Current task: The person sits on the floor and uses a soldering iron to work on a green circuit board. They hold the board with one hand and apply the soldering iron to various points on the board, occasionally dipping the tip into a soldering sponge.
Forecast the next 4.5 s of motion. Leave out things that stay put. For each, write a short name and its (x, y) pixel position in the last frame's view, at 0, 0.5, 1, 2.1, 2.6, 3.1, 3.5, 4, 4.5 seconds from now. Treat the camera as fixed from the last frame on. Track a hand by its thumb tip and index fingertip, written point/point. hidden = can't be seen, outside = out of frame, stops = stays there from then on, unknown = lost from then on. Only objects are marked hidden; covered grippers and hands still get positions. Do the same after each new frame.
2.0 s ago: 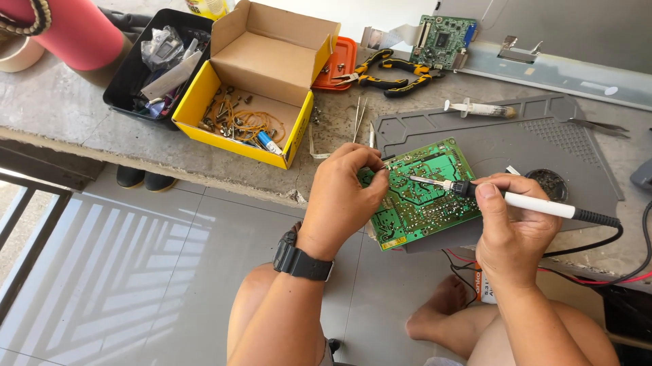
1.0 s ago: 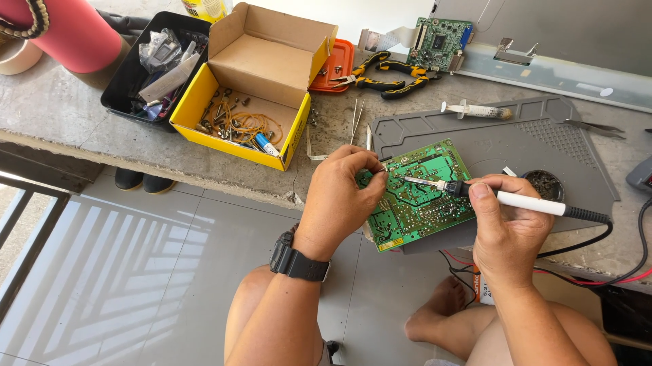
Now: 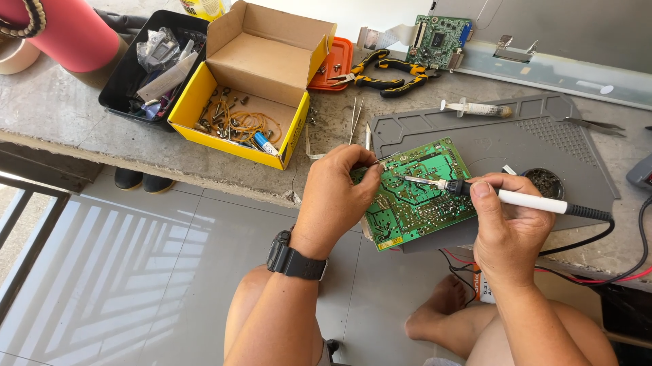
white-handled soldering iron: (502, 196) (503, 196) (501, 196) (502, 197) (500, 197) (500, 197) (556, 205) outside (638, 216)
thin piece of solder wire: (383, 160) (385, 159) (383, 159) (382, 158) (382, 159) (384, 157) (381, 145) (390, 143) (407, 142)
left hand: (376, 168)/(375, 171) (377, 170)/(375, 172) (377, 169)/(374, 172) (374, 167)/(374, 170) (374, 167)/(373, 171) (376, 167)/(375, 172) (377, 157)/(375, 155) (384, 154)/(386, 145) (403, 162)/(399, 154)
right hand: (481, 184)/(480, 185) (481, 184)/(481, 186) (479, 184)/(479, 184) (481, 185)/(479, 187) (477, 185)/(477, 186) (478, 186)/(477, 187) (535, 190)/(529, 194) (635, 198)/(637, 207) (617, 196)/(615, 203)

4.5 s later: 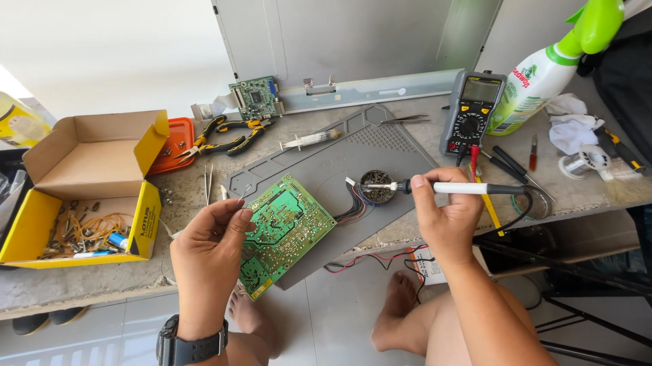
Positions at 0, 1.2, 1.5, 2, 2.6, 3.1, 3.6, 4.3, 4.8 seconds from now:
white-handled soldering iron: (440, 187) (339, 207) (334, 207) (332, 207) stops
thin piece of solder wire: (246, 194) (235, 231) (235, 229) (239, 230) (239, 230) (237, 228) (227, 223) stops
left hand: (248, 213)/(244, 207) (227, 237)/(229, 238) (228, 235)/(229, 237) (229, 235)/(230, 237) (229, 235)/(231, 236) (229, 234)/(232, 235) (222, 233)/(225, 236) stops
right hand: (420, 177)/(424, 183) (321, 204)/(326, 203) (315, 206)/(321, 205) (313, 205)/(317, 204) stops

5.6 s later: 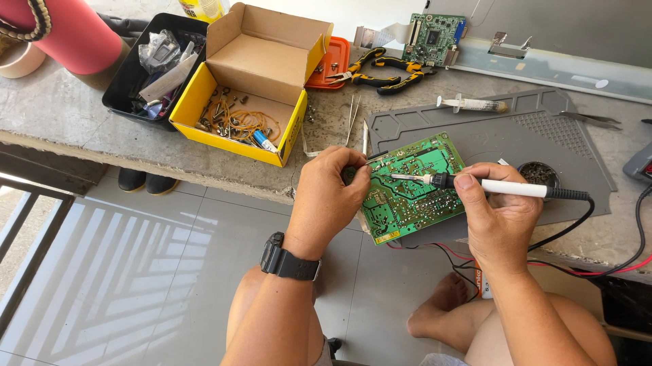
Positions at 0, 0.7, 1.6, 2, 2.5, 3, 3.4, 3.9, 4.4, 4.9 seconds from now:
white-handled soldering iron: (486, 186) (486, 186) (486, 185) (488, 185) (486, 185) (486, 186) (487, 185) (492, 186) (610, 199) (646, 214)
thin piece of solder wire: (373, 160) (373, 160) (373, 160) (373, 160) (373, 160) (373, 161) (373, 161) (372, 161) (378, 149) (485, 173)
left hand: (364, 171)/(367, 173) (364, 171)/(367, 174) (364, 172)/(367, 175) (364, 172)/(367, 174) (364, 171)/(367, 174) (364, 172)/(367, 175) (364, 172)/(367, 174) (364, 172)/(367, 174) (367, 157)/(367, 157) (464, 178)/(466, 178)
right hand: (464, 175)/(465, 177) (464, 175)/(465, 178) (465, 175)/(465, 178) (465, 175)/(467, 176) (464, 175)/(464, 177) (464, 176)/(466, 178) (465, 175)/(464, 178) (472, 176)/(472, 180) (594, 181)/(596, 181) (624, 196)/(634, 196)

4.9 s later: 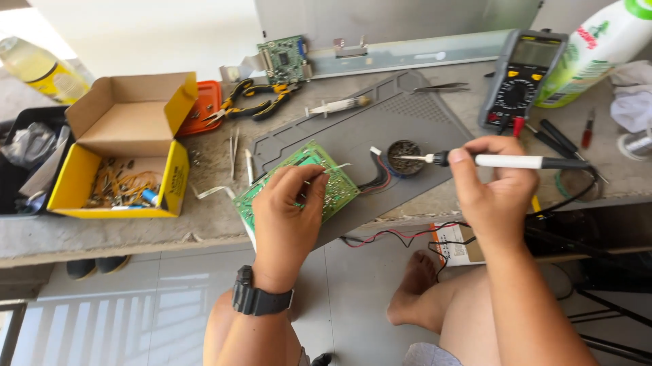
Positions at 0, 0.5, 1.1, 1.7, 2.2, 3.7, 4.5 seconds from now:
white-handled soldering iron: (481, 161) (518, 159) (542, 165) (544, 168) (513, 167) (357, 176) (353, 176)
thin piece of solder wire: (337, 168) (380, 154) (396, 150) (395, 151) (363, 151) (256, 186) (258, 191)
left hand: (321, 178)/(323, 177) (370, 160)/(371, 156) (382, 157)/(383, 156) (382, 157)/(382, 156) (358, 156)/(357, 159) (252, 201)/(254, 201) (253, 200)/(255, 204)
right hand: (461, 150)/(469, 148) (499, 142)/(508, 143) (522, 148)/(532, 149) (526, 152)/(534, 152) (494, 154)/(499, 153) (336, 174)/(343, 170) (333, 174)/(339, 171)

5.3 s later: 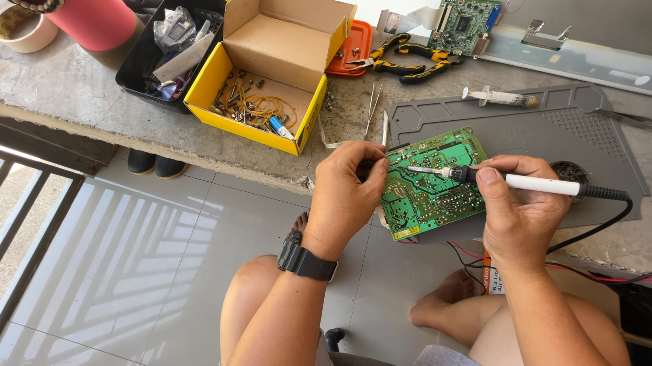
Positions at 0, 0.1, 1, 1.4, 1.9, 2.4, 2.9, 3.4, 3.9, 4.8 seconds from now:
thin piece of solder wire: (393, 154) (393, 154) (393, 150) (392, 151) (392, 152) (392, 152) (394, 153) (399, 165) (399, 166) (392, 157)

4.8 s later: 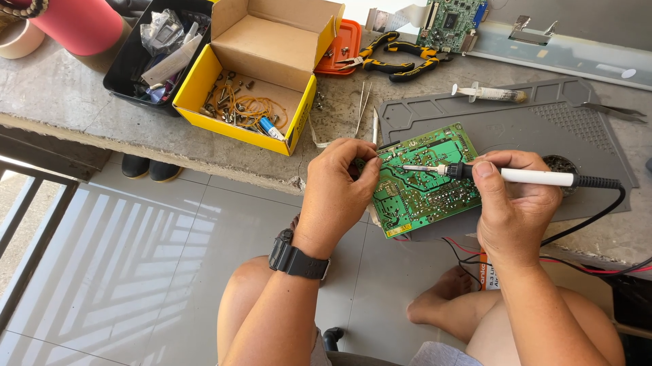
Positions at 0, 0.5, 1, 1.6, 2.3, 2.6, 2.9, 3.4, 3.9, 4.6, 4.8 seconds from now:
thin piece of solder wire: (384, 156) (384, 155) (386, 160) (394, 169) (395, 169) (394, 169) (391, 160) stops
right hand: (483, 163)/(487, 165) (482, 162)/(489, 163) (498, 160)/(500, 166) stops

